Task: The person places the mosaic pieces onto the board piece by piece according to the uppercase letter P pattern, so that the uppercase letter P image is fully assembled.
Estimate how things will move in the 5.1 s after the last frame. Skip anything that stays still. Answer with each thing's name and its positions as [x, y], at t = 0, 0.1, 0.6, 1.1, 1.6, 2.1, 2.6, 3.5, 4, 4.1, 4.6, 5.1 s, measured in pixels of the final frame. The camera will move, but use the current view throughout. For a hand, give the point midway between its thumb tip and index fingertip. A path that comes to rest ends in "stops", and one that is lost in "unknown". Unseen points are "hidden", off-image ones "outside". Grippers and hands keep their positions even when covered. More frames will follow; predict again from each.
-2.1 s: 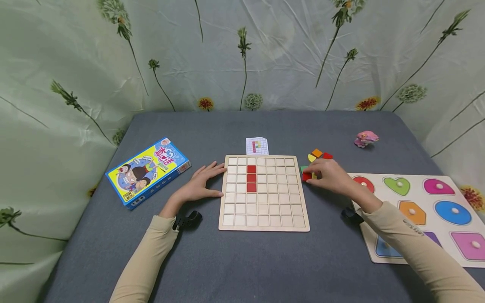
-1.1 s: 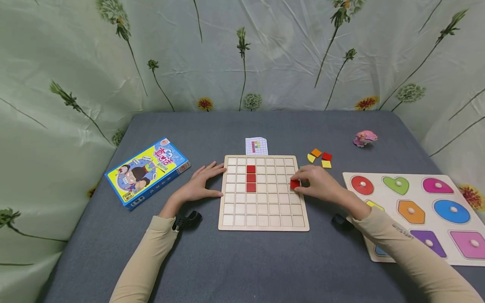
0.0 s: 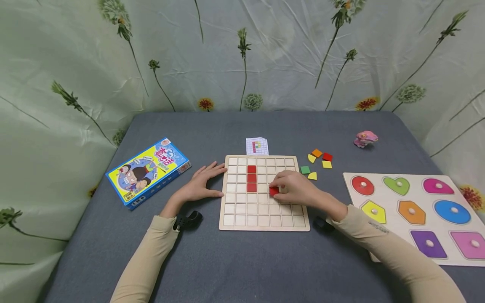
red square tile: [274, 192] [271, 193] [264, 194] [257, 197] [254, 198] stops
right hand: [269, 194] [268, 194] [260, 196] [252, 199] [248, 199] [247, 199] [251, 194] [276, 181] [290, 173] [293, 172] [306, 166] [318, 159]

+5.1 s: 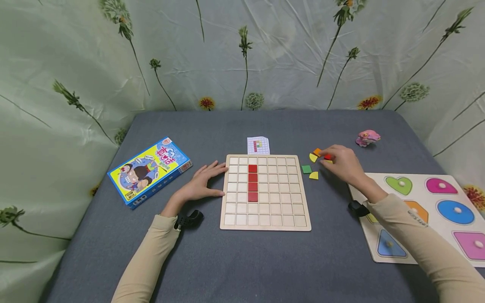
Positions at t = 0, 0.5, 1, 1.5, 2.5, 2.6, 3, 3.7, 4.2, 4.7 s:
red square tile: [328, 157] [328, 155] [329, 156] [328, 156] [330, 157] [330, 157] [326, 158] [315, 164] [306, 169] [298, 174]
right hand: [320, 158] [328, 155] [331, 157] [328, 157] [331, 159] [332, 159] [329, 160] [318, 166] [308, 171] [299, 174]

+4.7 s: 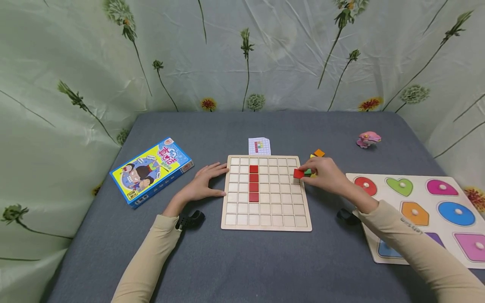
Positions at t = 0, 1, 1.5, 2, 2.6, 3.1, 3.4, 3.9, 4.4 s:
red square tile: [299, 174] [281, 180] [269, 188] [262, 197] [257, 205] stops
right hand: [300, 175] [281, 182] [268, 190] [261, 198] [257, 207] [254, 209] [252, 210] [252, 211] [259, 203]

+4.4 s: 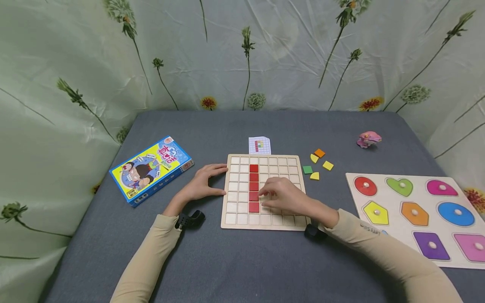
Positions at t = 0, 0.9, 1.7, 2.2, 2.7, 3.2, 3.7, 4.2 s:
right hand: [259, 202] [282, 187] [302, 170] [316, 156] [321, 153] stops

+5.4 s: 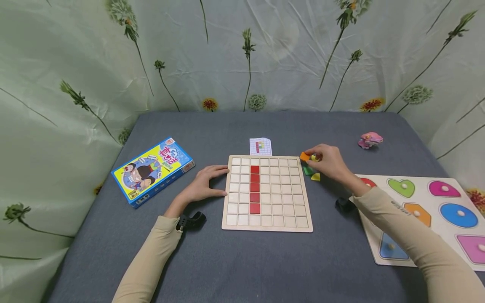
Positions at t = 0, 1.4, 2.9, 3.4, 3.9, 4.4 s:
orange square tile: [305, 157] [277, 167] [265, 170] stops
right hand: [305, 158] [277, 167] [265, 171] [265, 171] [275, 166] [287, 164]

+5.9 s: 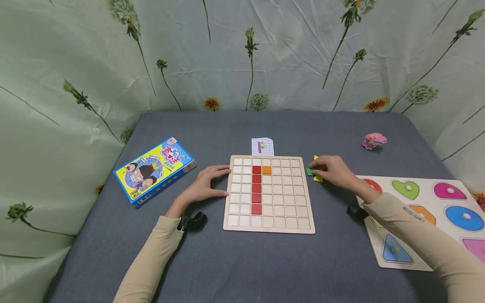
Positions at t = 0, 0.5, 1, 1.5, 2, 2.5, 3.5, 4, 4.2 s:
green square tile: [310, 172] [311, 172] [311, 172] [312, 170] [309, 173] [302, 176] [286, 182] [277, 184] [274, 185]
right hand: [310, 170] [310, 174] [309, 172] [311, 172] [308, 173] [299, 177] [284, 183] [273, 185] [271, 187]

